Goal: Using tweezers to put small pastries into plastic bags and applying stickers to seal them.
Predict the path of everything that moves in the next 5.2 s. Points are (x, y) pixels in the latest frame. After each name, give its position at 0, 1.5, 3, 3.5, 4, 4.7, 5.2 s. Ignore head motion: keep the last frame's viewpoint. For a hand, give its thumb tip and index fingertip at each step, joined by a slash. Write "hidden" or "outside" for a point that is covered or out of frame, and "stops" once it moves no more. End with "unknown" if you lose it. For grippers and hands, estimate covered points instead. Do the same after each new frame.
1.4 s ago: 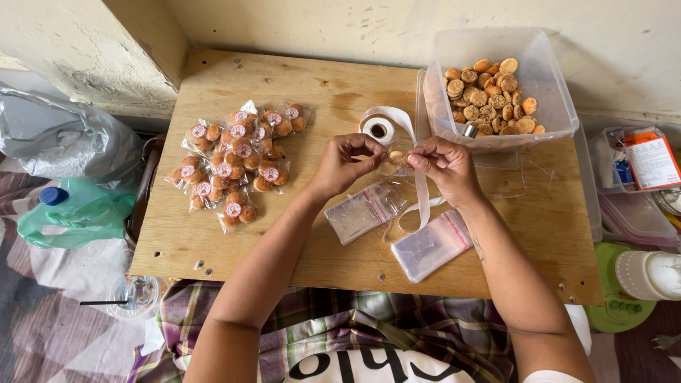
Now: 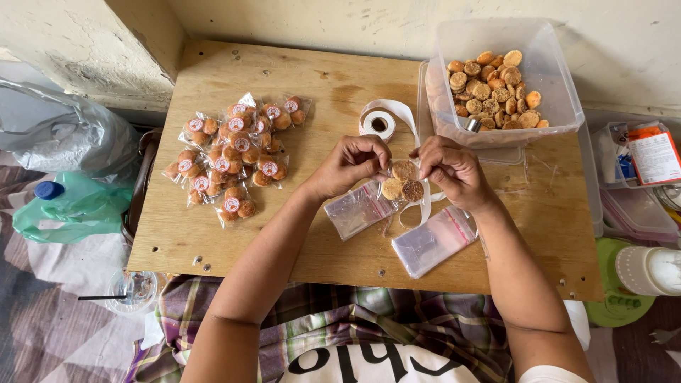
clear bag of three pastries: (402, 183) (408, 169) (399, 149) (397, 148) (401, 170) (392, 198) (392, 198)
left hand: (387, 166)/(385, 166) (400, 172)/(408, 171) (393, 143)/(395, 131) (399, 163)/(396, 151) (400, 163)/(398, 156) (388, 165)/(400, 140) (377, 156)/(375, 134)
right hand: (421, 167)/(422, 180) (429, 165)/(427, 173) (414, 152)/(419, 149) (413, 152)/(419, 117) (397, 173)/(407, 171) (414, 152)/(408, 143) (429, 162)/(422, 144)

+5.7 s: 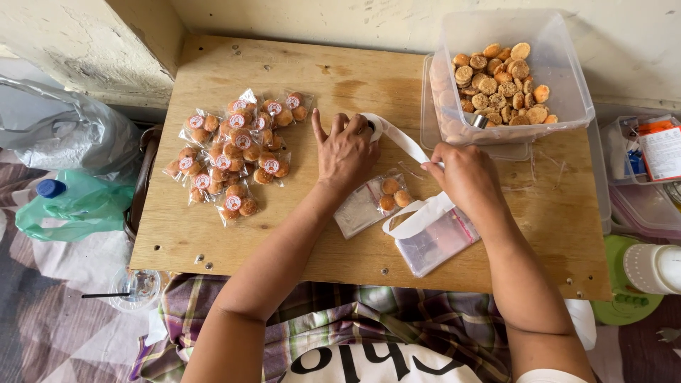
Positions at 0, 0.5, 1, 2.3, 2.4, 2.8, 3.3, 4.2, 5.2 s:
clear bag of three pastries: (393, 195) (393, 195) (393, 195) (393, 195) (393, 195) (393, 195) (393, 195) (388, 189) (405, 154)
roll of round stickers: (368, 127) (369, 122) (388, 126) (399, 135) (399, 134) (383, 134) (365, 125) (379, 117) (379, 117)
round red and white sticker: hidden hidden hidden (413, 139) (413, 137) (405, 152) (375, 175) (417, 128) (433, 115)
left hand: (376, 142)/(366, 138) (378, 137)/(372, 131) (391, 140)/(388, 131) (394, 154)/(397, 146) (396, 154)/(397, 144) (386, 150)/(381, 136) (376, 140)/(367, 127) (394, 186)/(392, 167) (407, 162)/(381, 102)
right hand: (430, 164)/(434, 162) (397, 182)/(399, 185) (373, 199)/(386, 188) (410, 150)/(417, 149) (410, 149)/(419, 148) (409, 152)/(416, 152) (375, 203)/(379, 183) (416, 150)/(416, 133) (409, 148)/(436, 107)

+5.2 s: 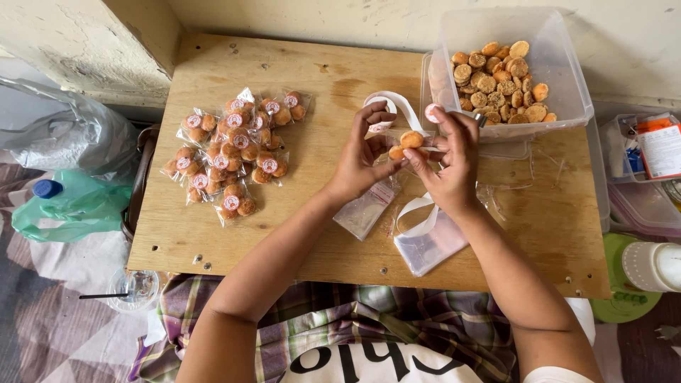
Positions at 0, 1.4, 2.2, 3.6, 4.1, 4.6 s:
clear bag of three pastries: (405, 147) (406, 144) (410, 150) (257, 190) (263, 179) (263, 179)
round red and white sticker: (433, 113) (406, 148) (407, 156) hidden hidden hidden
left hand: (407, 159)/(381, 99) (392, 140)/(400, 148) (391, 143)/(405, 144) (275, 187)/(259, 166) (264, 194)/(244, 167) (388, 151)/(396, 130)
right hand: (409, 145)/(436, 104) (412, 144)/(420, 145) (403, 146)/(433, 129) (290, 169)/(282, 166) (299, 167)/(301, 162) (427, 168)/(423, 156)

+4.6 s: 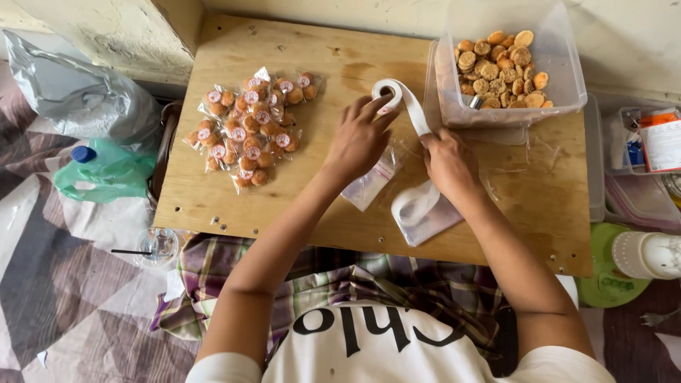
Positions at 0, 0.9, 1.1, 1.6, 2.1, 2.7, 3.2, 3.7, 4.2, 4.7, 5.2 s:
smaller stack of clear bags: (369, 183) (380, 166) (392, 136) (400, 137) (401, 132) (400, 133) (396, 141) (395, 136) (402, 168) (389, 166) (389, 166)
single empty clear bag: hidden hidden hidden hidden hidden hidden hidden (405, 124) (435, 99) (400, 126) (397, 129)
left hand: (389, 134)/(396, 113) (385, 172)/(382, 120) (386, 155)/(394, 99) (387, 150)/(399, 105) (392, 137)/(397, 105) (387, 149)/(400, 100) (389, 159)/(406, 106) (391, 161)/(395, 105) (403, 186)/(416, 138) (401, 127)/(400, 121) (393, 121)/(391, 132)
right hand: (426, 153)/(423, 141) (401, 152)/(399, 147) (396, 138)/(404, 137) (419, 136)/(414, 132) (411, 129)/(419, 126) (403, 133)/(404, 132) (397, 140)/(404, 139) (420, 115)/(414, 115) (466, 113)/(460, 106) (415, 126)/(412, 126) (422, 122)/(417, 131)

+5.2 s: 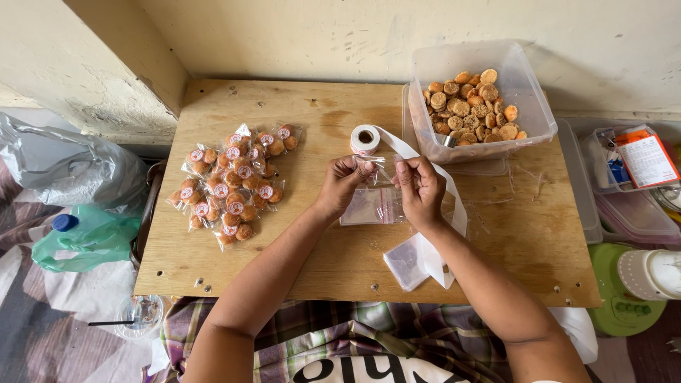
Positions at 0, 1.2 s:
single empty clear bag: (378, 170) (375, 149)
clear plastic tub of pastries: (481, 101) (465, 119)
left hand: (373, 163)/(372, 174) (360, 153)/(362, 152)
right hand: (400, 163)/(397, 171) (416, 166)/(421, 159)

